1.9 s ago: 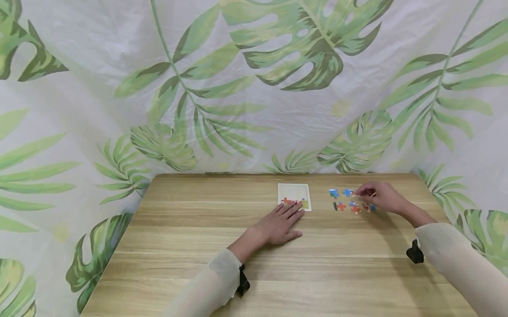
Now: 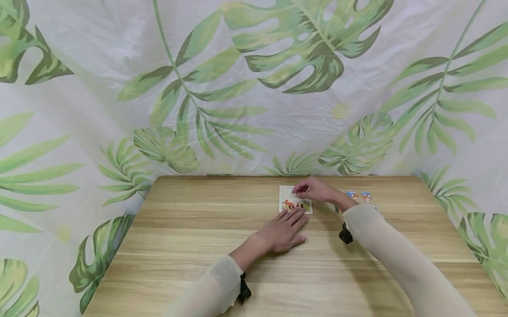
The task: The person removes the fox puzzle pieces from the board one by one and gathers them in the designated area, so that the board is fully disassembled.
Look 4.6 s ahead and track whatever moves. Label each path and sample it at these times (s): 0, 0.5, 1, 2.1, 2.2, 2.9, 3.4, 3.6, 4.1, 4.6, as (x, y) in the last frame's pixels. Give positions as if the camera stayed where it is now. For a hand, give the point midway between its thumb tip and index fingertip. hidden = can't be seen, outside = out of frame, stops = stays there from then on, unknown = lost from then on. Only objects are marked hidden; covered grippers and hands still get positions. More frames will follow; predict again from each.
orange and yellow corner puzzle piece: (287, 205) (287, 205) (287, 204) (287, 204) (287, 204) (288, 203) (289, 200) (291, 198) (299, 197) (310, 200)
right hand: (285, 194) (281, 196) (279, 199) (279, 199) (279, 199) (279, 200) (280, 196) (282, 192) (290, 189) (303, 193)

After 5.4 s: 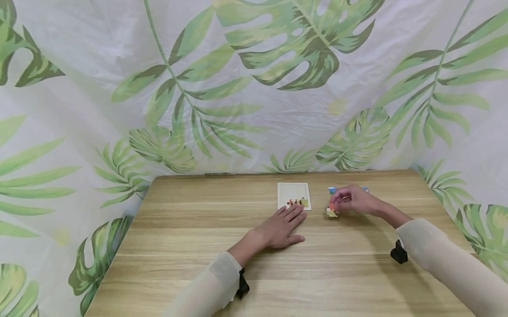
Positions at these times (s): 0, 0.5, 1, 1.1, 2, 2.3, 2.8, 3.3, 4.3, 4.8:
orange and yellow corner puzzle piece: (332, 211) (340, 218) (343, 219) stops
right hand: (322, 206) (330, 210) (334, 213) (334, 214) (330, 210) (320, 206) (309, 201) (298, 195) (284, 195) (283, 199)

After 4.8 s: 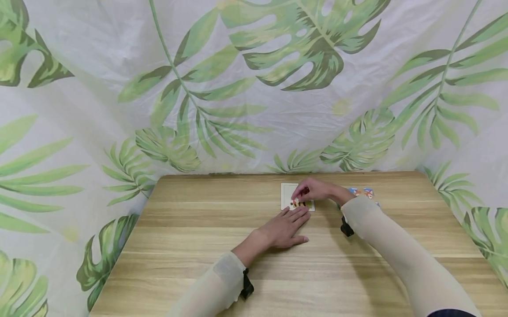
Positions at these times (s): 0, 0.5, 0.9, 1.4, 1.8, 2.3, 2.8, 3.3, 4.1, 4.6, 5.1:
fox legs puzzle piece: (298, 203) (299, 203) (299, 203) (299, 203) (299, 202) (299, 199) (306, 198) (319, 200) (342, 210) (354, 216) (364, 223)
right hand: (286, 199) (286, 199) (286, 199) (286, 199) (286, 199) (287, 195) (293, 192) (306, 195) (327, 204) (340, 210) (350, 217)

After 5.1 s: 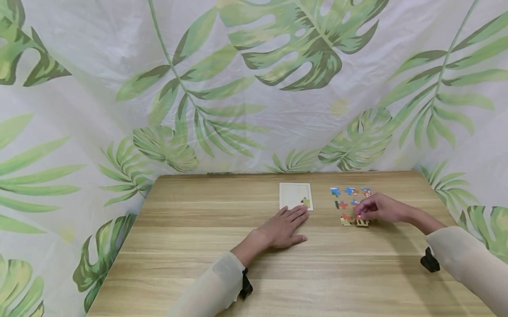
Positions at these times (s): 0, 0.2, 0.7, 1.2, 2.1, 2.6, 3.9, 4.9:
right hand: (348, 216) (350, 217) (351, 217) (349, 217) (347, 211) (333, 205) (307, 200) (298, 200)

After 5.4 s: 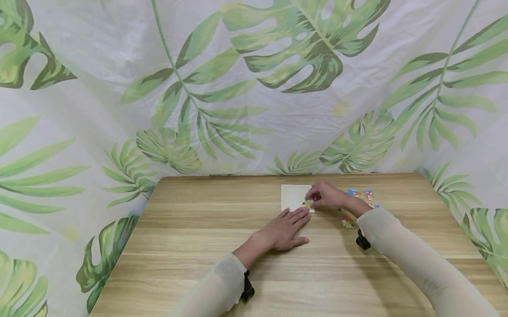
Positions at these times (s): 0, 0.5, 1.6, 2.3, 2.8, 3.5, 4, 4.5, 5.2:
yellow-green corner puzzle piece: (308, 204) (308, 204) (309, 205) (314, 202) (326, 205) (344, 213) (359, 215) (371, 218) (383, 222)
right hand: (298, 202) (299, 202) (299, 201) (304, 196) (316, 200) (333, 206) (347, 209) (359, 212) (371, 214)

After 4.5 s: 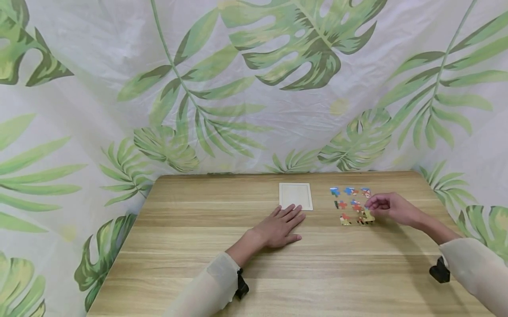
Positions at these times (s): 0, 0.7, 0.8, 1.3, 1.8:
yellow-green corner puzzle piece: (368, 216) (380, 220) stops
right hand: (357, 209) (368, 212) stops

